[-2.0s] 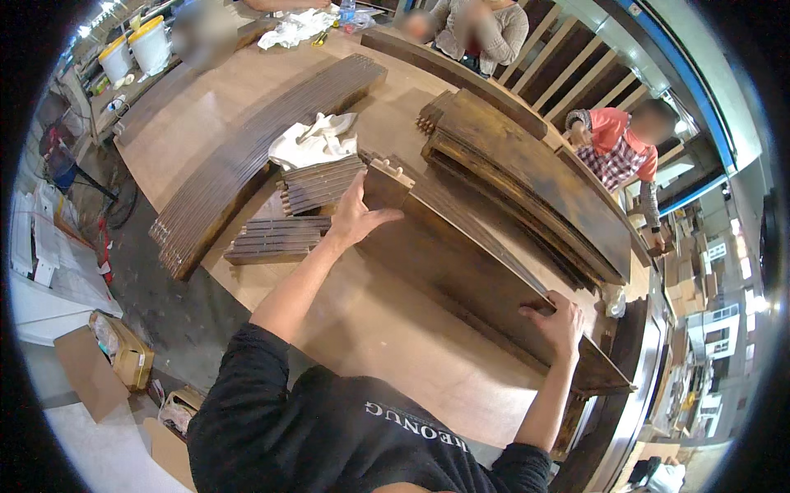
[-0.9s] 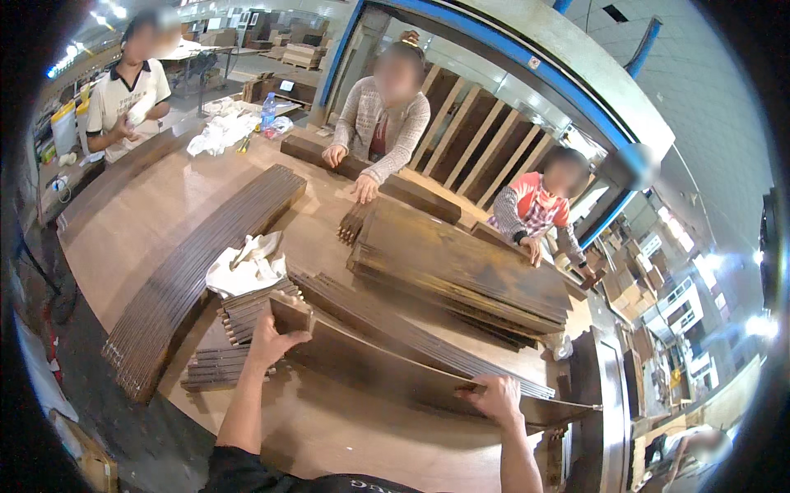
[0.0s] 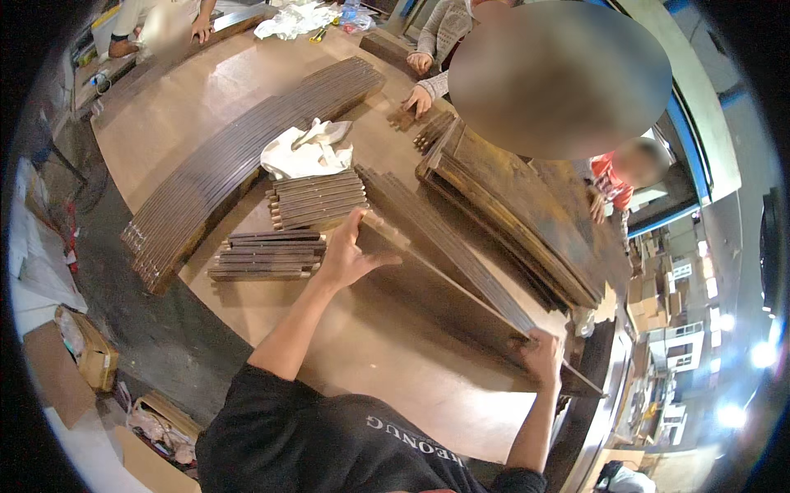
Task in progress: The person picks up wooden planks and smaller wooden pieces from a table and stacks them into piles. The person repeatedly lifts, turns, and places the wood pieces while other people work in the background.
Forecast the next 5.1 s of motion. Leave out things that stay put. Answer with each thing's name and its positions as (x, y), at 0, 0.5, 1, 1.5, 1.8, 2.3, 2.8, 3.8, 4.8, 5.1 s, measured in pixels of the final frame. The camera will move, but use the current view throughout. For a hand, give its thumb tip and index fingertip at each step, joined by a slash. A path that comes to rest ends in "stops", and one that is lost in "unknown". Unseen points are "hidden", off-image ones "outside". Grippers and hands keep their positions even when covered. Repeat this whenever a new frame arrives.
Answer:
dark wooden door panel: (447, 311) (475, 324) (489, 315) (507, 341) (474, 364) (445, 358) (419, 336) (400, 363) (406, 374) (404, 384)
left hand: (397, 261)/(380, 219) (376, 252)/(361, 217) (356, 213)/(346, 188) (292, 181)/(284, 161) (325, 194)/(315, 174) (358, 247)/(354, 217) (265, 254)/(281, 216) (445, 128)/(447, 115) (499, 252)/(497, 238) (466, 271)/(483, 261)
right hand: (510, 343)/(527, 333) (317, 214)/(343, 145) (447, 280)/(494, 252) (600, 376)/(597, 378) (569, 432)/(572, 436) (576, 454)/(573, 450) (577, 453)/(574, 448) (564, 453)/(565, 450) (560, 465)/(559, 459) (546, 472)/(551, 464)

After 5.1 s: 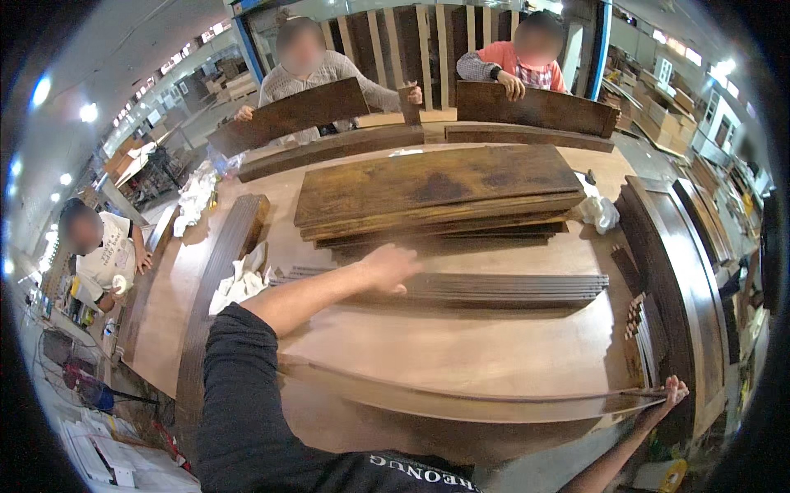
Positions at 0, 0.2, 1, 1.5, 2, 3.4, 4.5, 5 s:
dark wooden door panel: (469, 407) (474, 410) (471, 425) (475, 414) (482, 428) (477, 343) (486, 349) (441, 318)
long grooved wooden rail: (444, 297) (444, 297) (448, 301) (436, 317) (440, 363) (501, 269) (475, 286) (474, 292)
left hand: (403, 291)/(415, 269) (416, 250)/(425, 218) (416, 302)/(431, 284) (420, 326)/(421, 311) (414, 353)/(451, 346) (466, 333)/(492, 269) (448, 346)/(482, 291) (444, 329)/(471, 306)
right hand: (674, 394)/(677, 379) (675, 396)/(679, 381) (678, 390)/(682, 377) (678, 386)/(680, 377) (673, 398)/(680, 386) (630, 325)/(647, 324) (671, 331)/(682, 316) (646, 262)/(650, 255)

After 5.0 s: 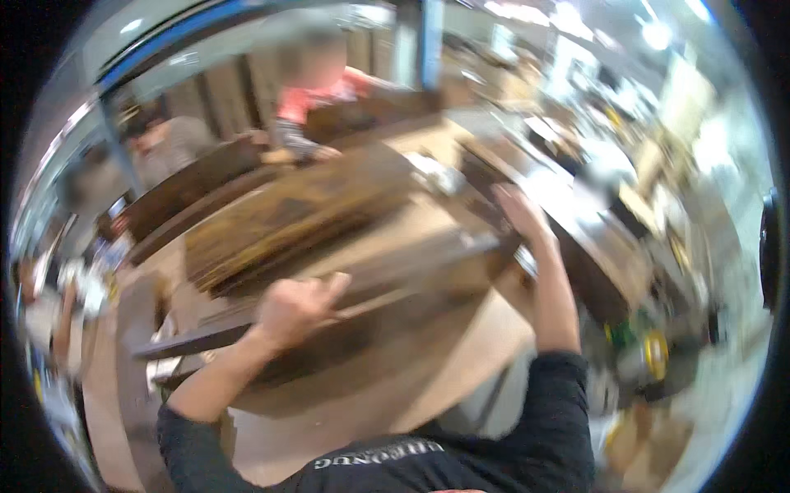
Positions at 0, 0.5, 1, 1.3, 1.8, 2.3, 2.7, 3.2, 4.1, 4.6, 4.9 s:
dark wooden door panel: (364, 327) (364, 327) (296, 357) (295, 364) (298, 358) (331, 334) (376, 327) (428, 307) (384, 331) (390, 397) (404, 398)
long grooved wooden rail: (358, 281) (285, 306) (251, 310) (266, 314) (273, 311) (314, 297) (353, 288) (411, 264) (363, 300) (423, 435) (430, 438)
left hand: (330, 306)/(341, 278) (145, 377)/(121, 379) (215, 353)/(194, 349) (218, 356)/(191, 347) (120, 280)/(101, 247) (273, 346)/(250, 302) (277, 346)/(259, 311) (354, 326)/(335, 285) (369, 326)/(341, 297) (433, 441)/(416, 415) (390, 379)/(359, 351)
right hand: (498, 197)/(502, 191) (417, 263)/(430, 248) (328, 312)/(325, 288) (344, 310)/(343, 285) (339, 316)/(339, 290) (456, 269)/(440, 243) (441, 273)/(436, 255) (471, 174)/(465, 173) (496, 309)/(494, 320) (527, 379)/(501, 377) (501, 404)/(487, 408)

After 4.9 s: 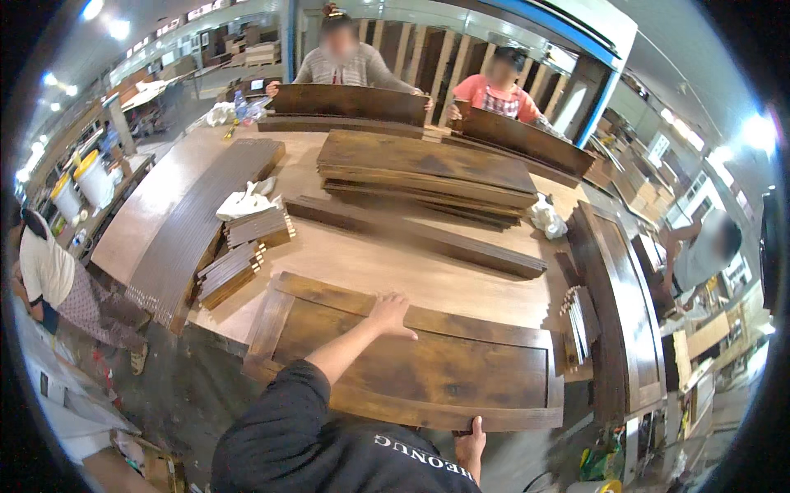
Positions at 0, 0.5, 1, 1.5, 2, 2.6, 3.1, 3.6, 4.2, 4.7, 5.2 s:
dark wooden door panel: (413, 360) (478, 305) (509, 338) (541, 299) (518, 309) (531, 318) (426, 301) (422, 289) (454, 297) (431, 297) (445, 306)
long grooved wooden rail: (407, 407) (490, 244) (516, 303) (552, 255) (519, 285) (534, 286) (441, 270) (435, 248) (486, 238) (449, 276) (462, 284)
left hand: (415, 336)/(406, 300) (455, 268)/(456, 214) (433, 303)/(420, 264) (486, 276)/(468, 241) (508, 302)/(486, 268) (526, 310)/(516, 272) (540, 324)/(536, 292) (362, 282)/(333, 269) (331, 301)/(332, 312) (282, 177)/(279, 157) (285, 181)/(279, 184)
right hand: (482, 417)/(467, 415) (479, 354)/(480, 352) (558, 371)/(576, 366) (564, 351)/(578, 346) (544, 354)/(552, 348) (551, 359)/(561, 345) (548, 357)/(554, 352) (547, 357)/(566, 345) (601, 385)/(605, 388) (589, 399)/(591, 385) (559, 367)/(546, 361)

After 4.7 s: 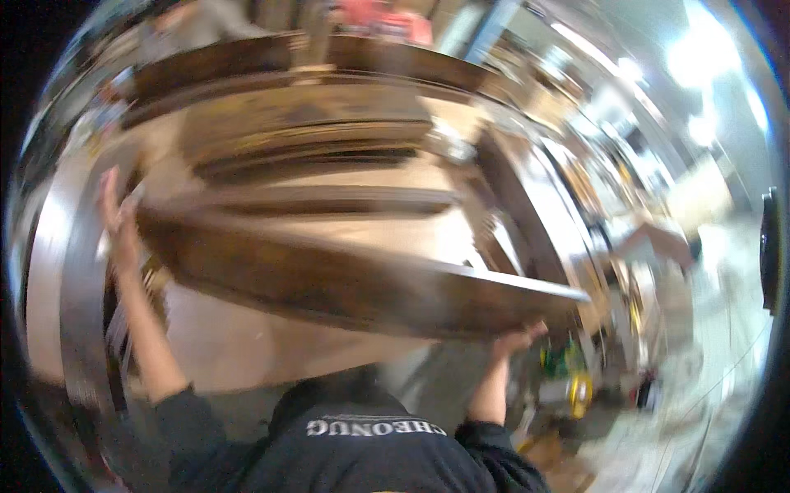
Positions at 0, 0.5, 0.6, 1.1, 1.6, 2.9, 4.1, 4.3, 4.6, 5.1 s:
dark wooden door panel: (346, 283) (363, 280) (372, 275) (366, 297) (228, 267) (255, 260) (252, 254) (251, 251) (252, 260) (241, 349)
long grooved wooden rail: (358, 253) (374, 250) (386, 244) (370, 278) (231, 221) (258, 202) (263, 190) (255, 204) (262, 223) (249, 390)
white wiping cloth: (130, 210) (130, 210) (130, 210) (130, 210) (130, 210) (192, 223) (210, 228) (193, 244) (196, 252) (166, 190)
left hand: (135, 202)/(128, 175) (145, 196)/(141, 201) (134, 198)/(132, 198) (136, 241)/(135, 230) (130, 233)/(106, 208) (180, 259)/(169, 247) (200, 266)/(190, 255) (177, 259)/(167, 249) (177, 273)/(170, 261) (69, 210)/(83, 198)
right hand: (538, 328)/(536, 313) (499, 302)/(483, 297) (505, 297)/(488, 290) (511, 298)/(510, 296) (235, 251)/(250, 211) (219, 229)/(236, 194) (222, 216)/(232, 187) (213, 225)/(231, 197) (204, 238)/(219, 209) (221, 391)/(197, 353)

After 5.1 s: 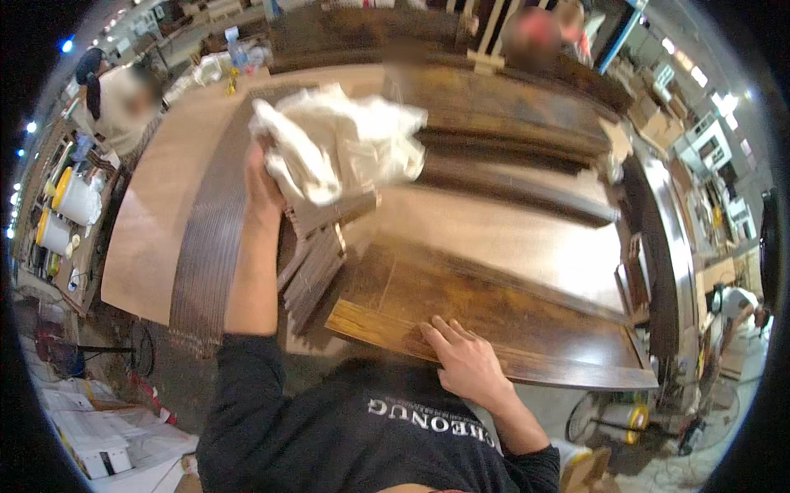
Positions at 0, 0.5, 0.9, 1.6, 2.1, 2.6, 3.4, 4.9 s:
dark wooden door panel: (488, 320) (497, 331) (513, 331) (510, 343) (525, 310) (567, 274) (580, 273) (694, 271)
long grooved wooden rail: (488, 360) (492, 379) (503, 375) (504, 386) (543, 326) (582, 243) (583, 257) (675, 269)
white wiping cloth: (339, 144) (404, 228) (397, 300) (386, 118) (363, 171) (346, 163) stops
left hand: (262, 136)/(285, 128) (408, 254)/(405, 227) (389, 347)/(392, 311) (379, 132)/(373, 104) (389, 190)/(388, 146) (536, 219)/(490, 200) (597, 255)/(560, 232) (678, 243)/(655, 223)
right hand: (445, 361)/(429, 322) (427, 373)/(416, 344) (428, 368)/(417, 343) (401, 361)/(397, 336) (469, 300)/(455, 278) (647, 274)/(664, 255) (665, 306)/(660, 295) (700, 368)/(700, 365)

